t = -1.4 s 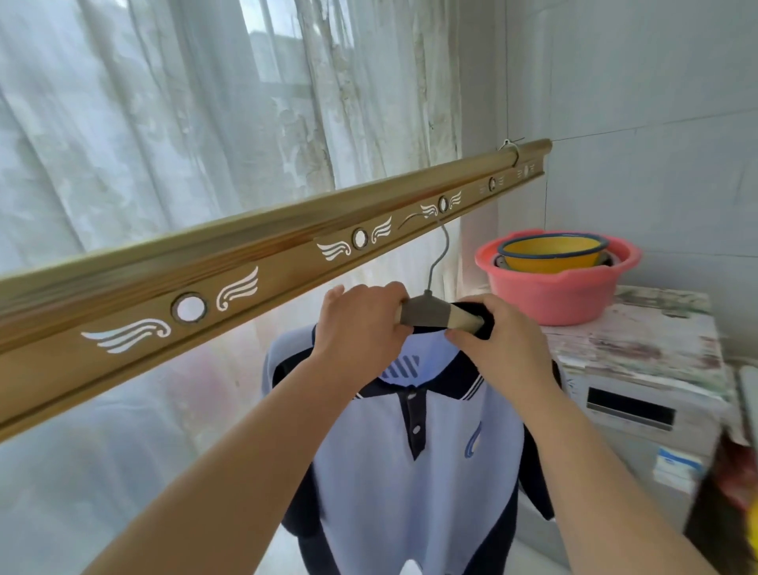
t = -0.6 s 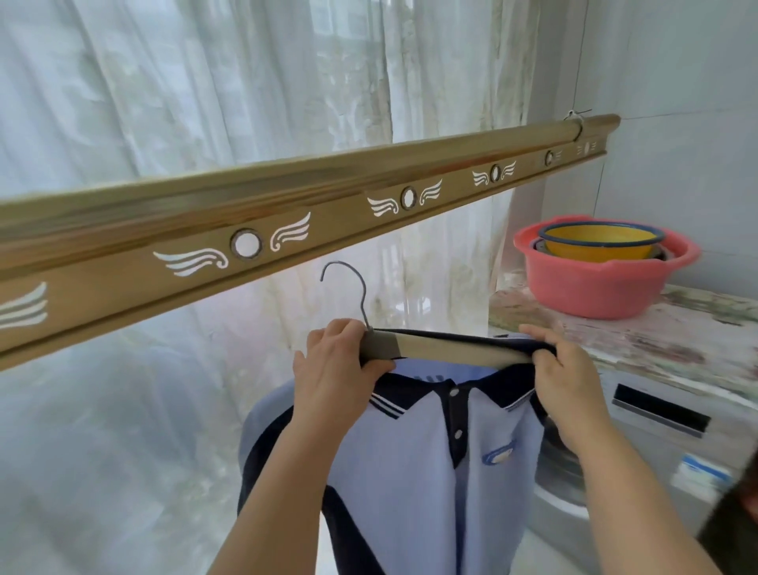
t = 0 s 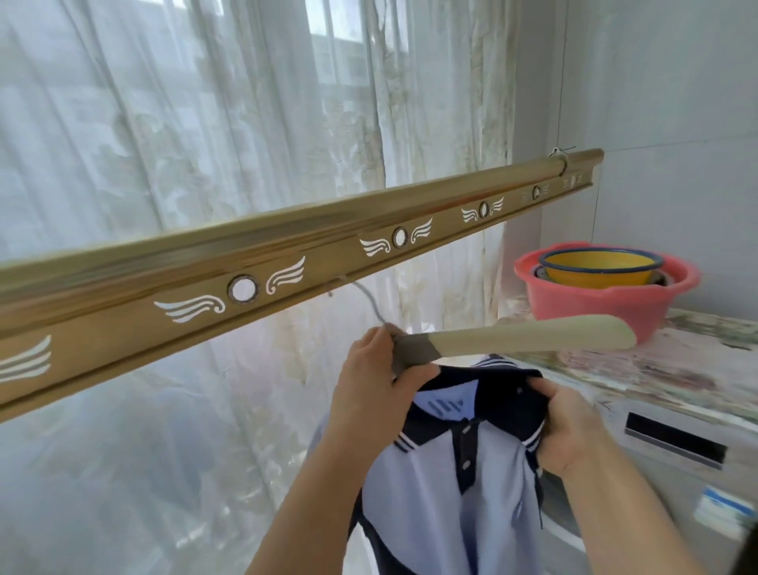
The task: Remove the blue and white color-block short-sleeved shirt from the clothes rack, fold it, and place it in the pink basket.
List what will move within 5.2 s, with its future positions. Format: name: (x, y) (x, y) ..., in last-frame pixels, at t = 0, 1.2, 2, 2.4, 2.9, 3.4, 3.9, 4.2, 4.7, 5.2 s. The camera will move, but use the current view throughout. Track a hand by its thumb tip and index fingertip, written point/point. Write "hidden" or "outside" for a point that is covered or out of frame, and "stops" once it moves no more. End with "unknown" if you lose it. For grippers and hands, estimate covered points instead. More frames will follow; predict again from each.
light blue and navy polo shirt: (456, 492) (490, 491) (522, 511) (538, 522) (565, 543) (588, 567) outside outside hidden hidden
beige hanger with metal hook: (415, 349) (412, 322) stops
left hand: (433, 359)/(415, 350) (437, 371)/(417, 346) (418, 380)/(426, 382) (448, 400)/(442, 403) (560, 418)/(564, 427) (596, 444)/(621, 458) outside/(642, 570) outside unknown
right hand: (519, 379)/(495, 385) (491, 364)/(486, 358) (578, 455)/(597, 435) (622, 451)/(655, 480) (569, 407)/(585, 441) (602, 414)/(572, 442) outside outside unknown

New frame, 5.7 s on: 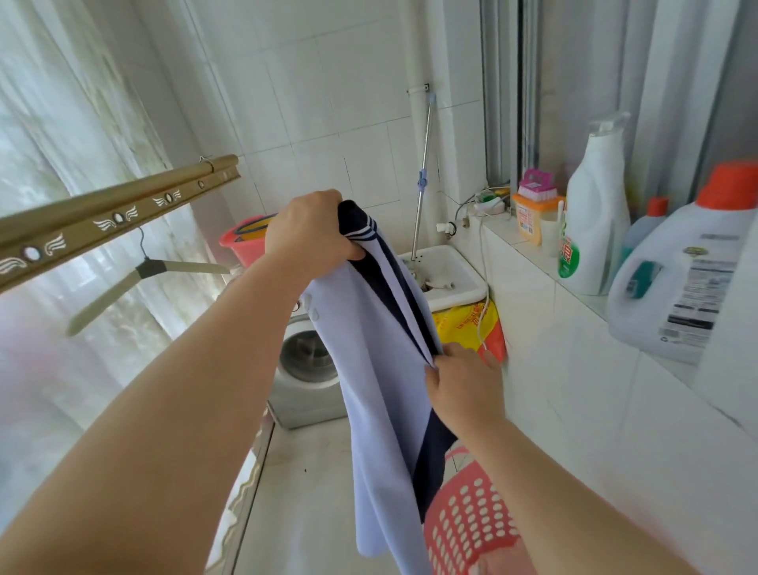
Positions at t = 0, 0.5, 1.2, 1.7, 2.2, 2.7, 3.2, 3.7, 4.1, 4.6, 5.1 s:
light blue and navy polo shirt: (381, 373) (417, 342) (542, 388) outside outside outside outside outside outside outside outside
left hand: (361, 249)/(339, 226) (357, 229)/(332, 212) (407, 270)/(386, 257) outside outside outside outside outside outside outside outside
right hand: (429, 365)/(435, 374) (537, 284)/(525, 281) (740, 322)/(706, 295) outside outside outside outside outside outside outside outside

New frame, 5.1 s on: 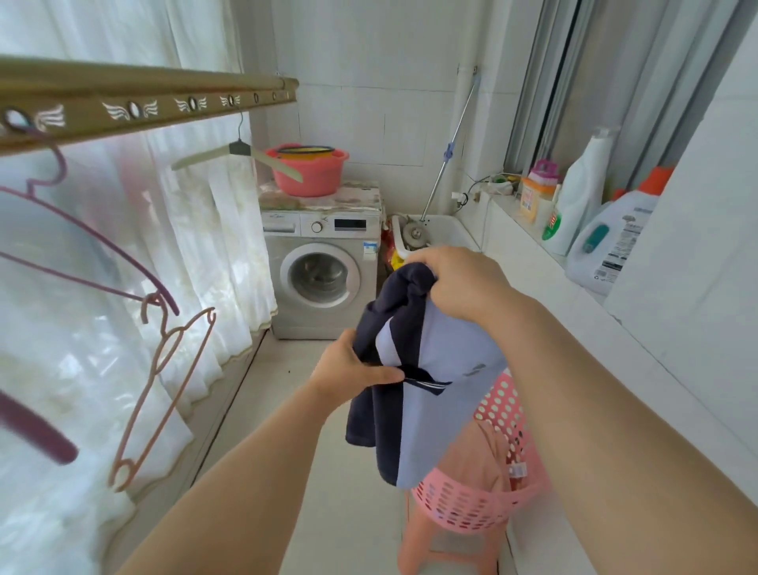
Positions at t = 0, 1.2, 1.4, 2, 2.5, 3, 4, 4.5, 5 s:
light blue and navy polo shirt: (420, 373) (432, 451) (425, 456) (411, 425) (378, 414) (366, 461) (376, 440) (382, 451) (413, 416)
left hand: (402, 376)/(378, 344) (382, 388)/(383, 380) (414, 344)/(421, 338) (357, 310)/(302, 286) (355, 368)/(338, 340) (364, 386)/(376, 358) (342, 345)/(318, 322) (355, 360)/(321, 356) (388, 395)/(382, 396)
right hand: (442, 277)/(403, 280) (453, 350)/(431, 337) (447, 355)/(427, 347) (444, 370)/(432, 364) (456, 400)/(443, 379) (362, 419)/(368, 385) (395, 373)/(394, 360) (476, 403)/(425, 398) (450, 408)/(454, 406)

